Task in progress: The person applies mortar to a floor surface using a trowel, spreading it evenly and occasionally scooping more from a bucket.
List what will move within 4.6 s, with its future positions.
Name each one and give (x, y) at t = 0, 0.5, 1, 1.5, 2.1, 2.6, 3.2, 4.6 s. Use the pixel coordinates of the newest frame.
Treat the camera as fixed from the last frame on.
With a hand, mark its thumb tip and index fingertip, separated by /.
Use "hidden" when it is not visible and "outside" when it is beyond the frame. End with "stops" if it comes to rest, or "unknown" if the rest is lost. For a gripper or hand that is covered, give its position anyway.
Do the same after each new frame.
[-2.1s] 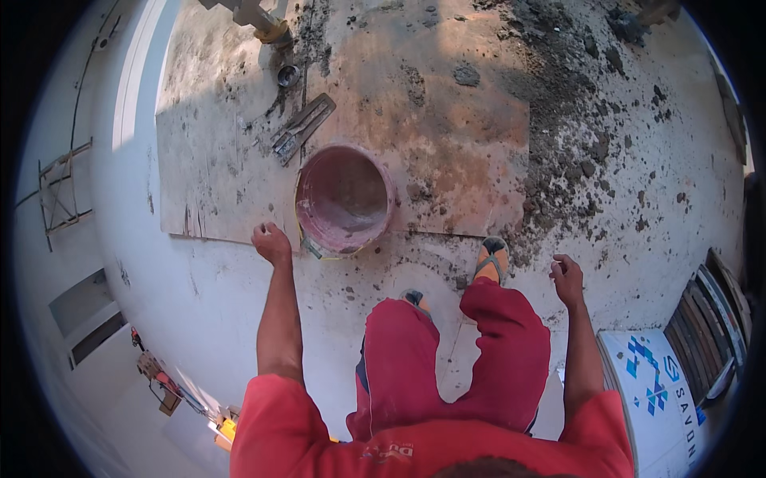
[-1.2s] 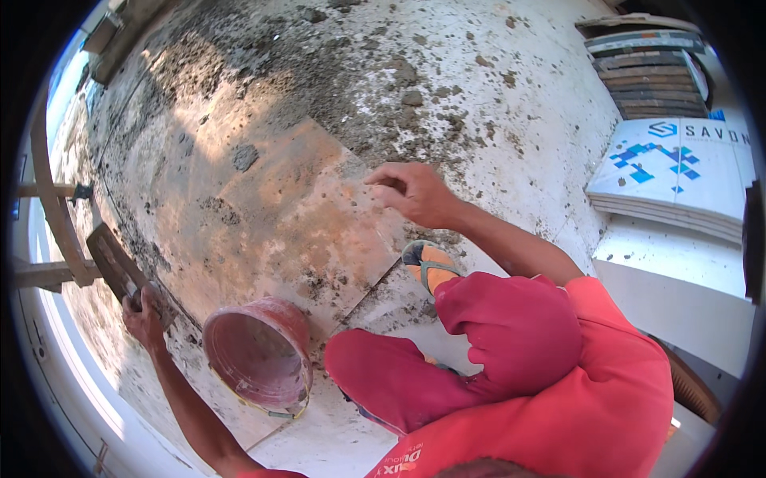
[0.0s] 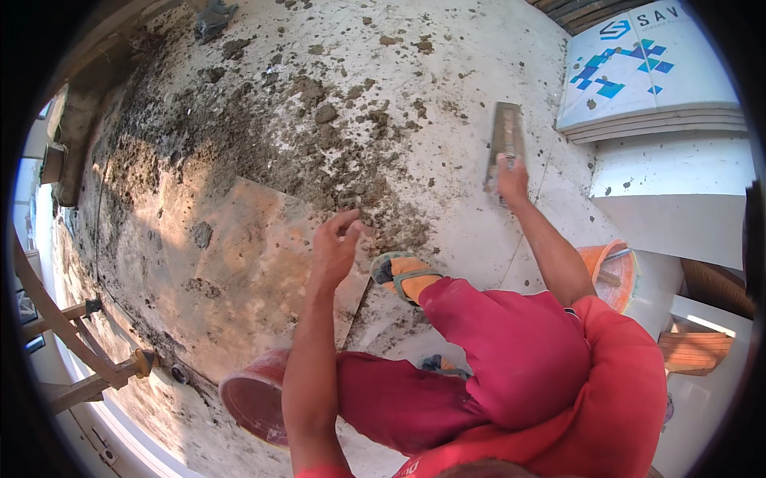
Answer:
rectangular metal trowel: (506, 148) (421, 128) (545, 161) (460, 61) (402, 75) (393, 37) (433, 48) (378, 71)
left hand: (360, 222)/(355, 211) (337, 261)/(297, 245) (339, 267)/(296, 247) (337, 273)/(295, 253) (332, 273)/(292, 245) (336, 275)/(296, 248) (340, 271)/(297, 242) (344, 264)/(300, 237)
right hand: (499, 153)/(508, 161) (412, 134)/(423, 142) (540, 156)/(545, 169) (450, 54)/(460, 66) (394, 78)/(401, 87) (378, 35)/(389, 40) (419, 39)/(431, 50) (364, 78)/(381, 78)

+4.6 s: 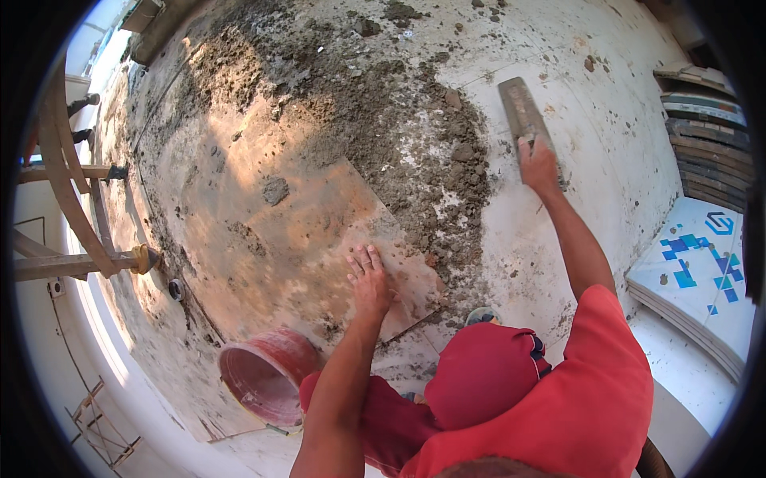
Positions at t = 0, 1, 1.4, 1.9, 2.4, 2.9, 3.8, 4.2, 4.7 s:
rectangular metal trowel: (530, 131) (417, 48) (383, 76) (403, 122) (468, 181) (423, 310) (430, 300) (399, 306) (327, 165)
left hand: (395, 296)/(369, 248) (396, 301)/(368, 254) (391, 297)/(366, 252) (393, 284)/(369, 246) (257, 283)/(251, 276) (259, 409)/(265, 406) outside outside (354, 343)/(328, 331)
right hand: (521, 139)/(532, 146) (415, 52)/(431, 56) (378, 90)/(392, 85) (407, 140)/(419, 132) (474, 205)/(483, 194) (426, 334)/(436, 321) (435, 324)/(445, 314) (411, 331)/(420, 317) (329, 182)/(346, 168)

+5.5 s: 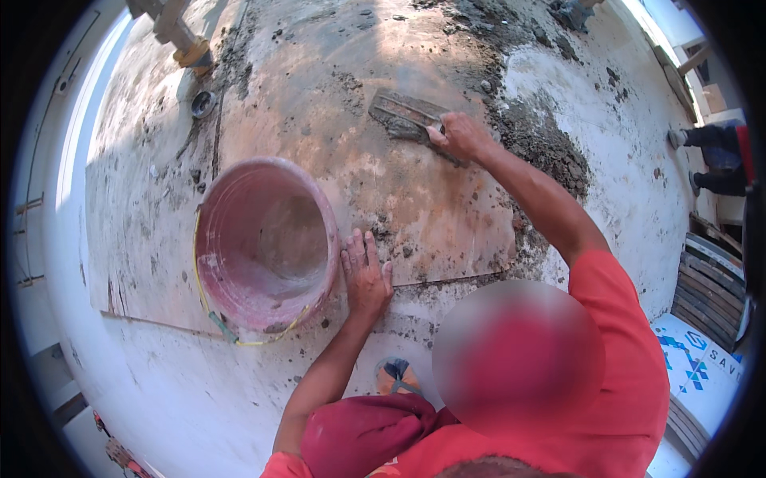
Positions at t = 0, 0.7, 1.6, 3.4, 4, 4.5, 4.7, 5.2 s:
rectangular metal trowel: (419, 119) (420, 212) (558, 179) (377, 150) (559, 259) (527, 171) (526, 171) (513, 168)
pink plastic bucket with yellow handle: (267, 245) (267, 245) (260, 234) (299, 209) (278, 218) (283, 216) stops
left hand: (388, 264)/(367, 234) (418, 253)/(379, 214) (208, 274)/(203, 260) (238, 239)/(239, 228) (218, 255)/(218, 246) (220, 250)/(222, 240) (223, 252)/(226, 239) (224, 254)/(232, 246)
right hand: (431, 129)/(449, 135) (424, 227)/(434, 237) (553, 201)/(550, 209) (377, 198)/(395, 181) (552, 269)/(544, 282) (519, 180)/(522, 200) (520, 183)/(522, 195) (499, 174)/(506, 189)

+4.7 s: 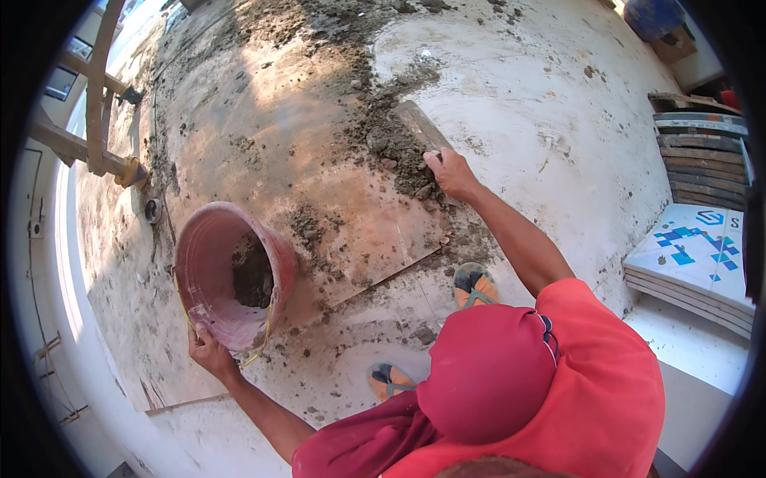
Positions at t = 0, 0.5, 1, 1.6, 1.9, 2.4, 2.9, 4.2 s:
rectangular metal trowel: (429, 141) (411, 146) (368, 160) (204, 244) (395, 103) (528, 109) (418, 97) (345, 158)
pink plastic bucket with yellow handle: (233, 276) (232, 275) (233, 275) (229, 283) (214, 276) (206, 281) stops
left hand: (199, 322)/(200, 312) (199, 323)/(205, 315) (200, 324)/(200, 313) (198, 327)/(211, 323) (192, 334)/(199, 326) (189, 340)/(192, 331) (187, 356)/(193, 336) (347, 263)/(303, 248)
right hand: (425, 155)/(439, 164) (398, 157)/(416, 168) (358, 166)/(373, 181) (218, 280)/(223, 256) (388, 118)/(395, 132) (521, 100)/(527, 114) (408, 102)/(422, 106) (350, 182)/(362, 169)

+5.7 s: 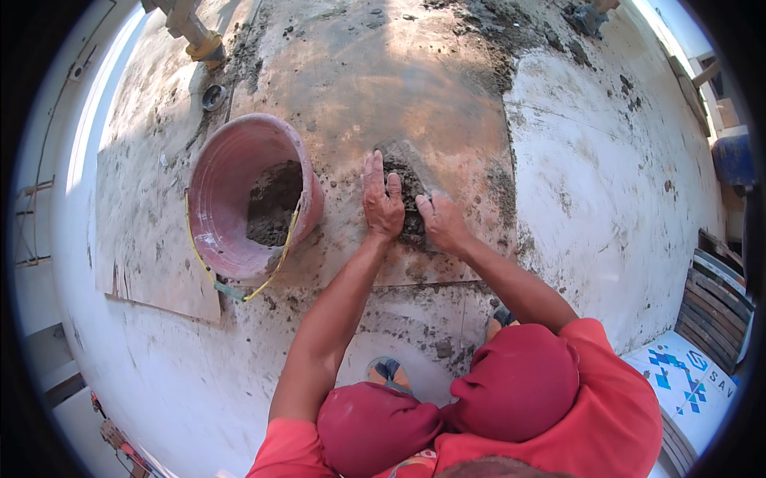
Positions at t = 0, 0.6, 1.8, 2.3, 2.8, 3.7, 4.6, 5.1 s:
rectangular metal trowel: (421, 185) (325, 131) (559, 235) (474, 224) (399, 153) (530, 156) (533, 129) (507, 82)
pink plastic bucket with yellow handle: (255, 197) (255, 197) (255, 197) (255, 197) (255, 197) (267, 152) (286, 115) (286, 115)
left hand: (396, 174)/(375, 153) (244, 138)/(240, 112) (409, 187)/(393, 153) (422, 209)/(412, 182) (253, 292)/(215, 262) (237, 202)/(233, 201) (448, 207)/(469, 186) unknown
right hand: (418, 199)/(426, 204) (313, 190)/(335, 181) (560, 248)/(566, 254) (468, 245)/(477, 252) (376, 195)/(388, 196) (507, 209)/(517, 173) (529, 119)/(535, 138) (502, 66)/(507, 83)

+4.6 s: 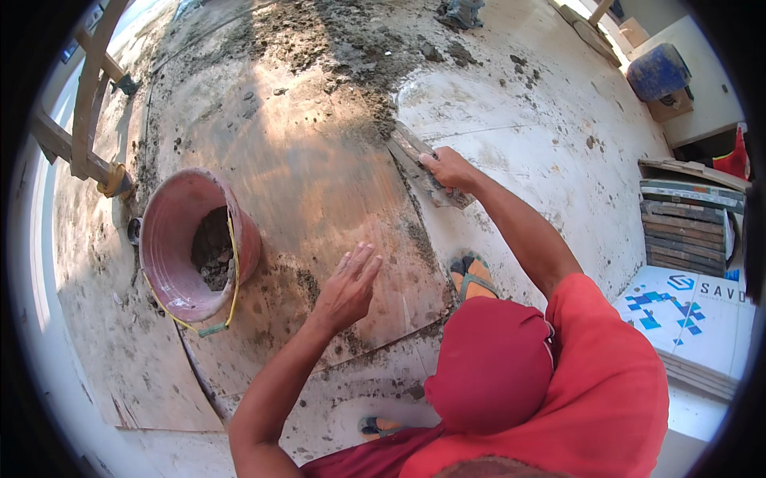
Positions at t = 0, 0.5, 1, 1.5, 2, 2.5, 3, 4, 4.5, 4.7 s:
rectangular metal trowel: (429, 164) (391, 123) (370, 83) (381, 93) (392, 98) (208, 175) (508, 113) (589, 157) (572, 140) (571, 133)
right hand: (421, 157)/(433, 171) (381, 108)/(392, 122) (352, 63)/(362, 75) (367, 73)/(379, 85) (377, 79)/(389, 92) (225, 193)/(216, 184) (504, 117)/(508, 126) (584, 148)/(586, 158) (568, 128)/(570, 141) (569, 124)/(570, 137)

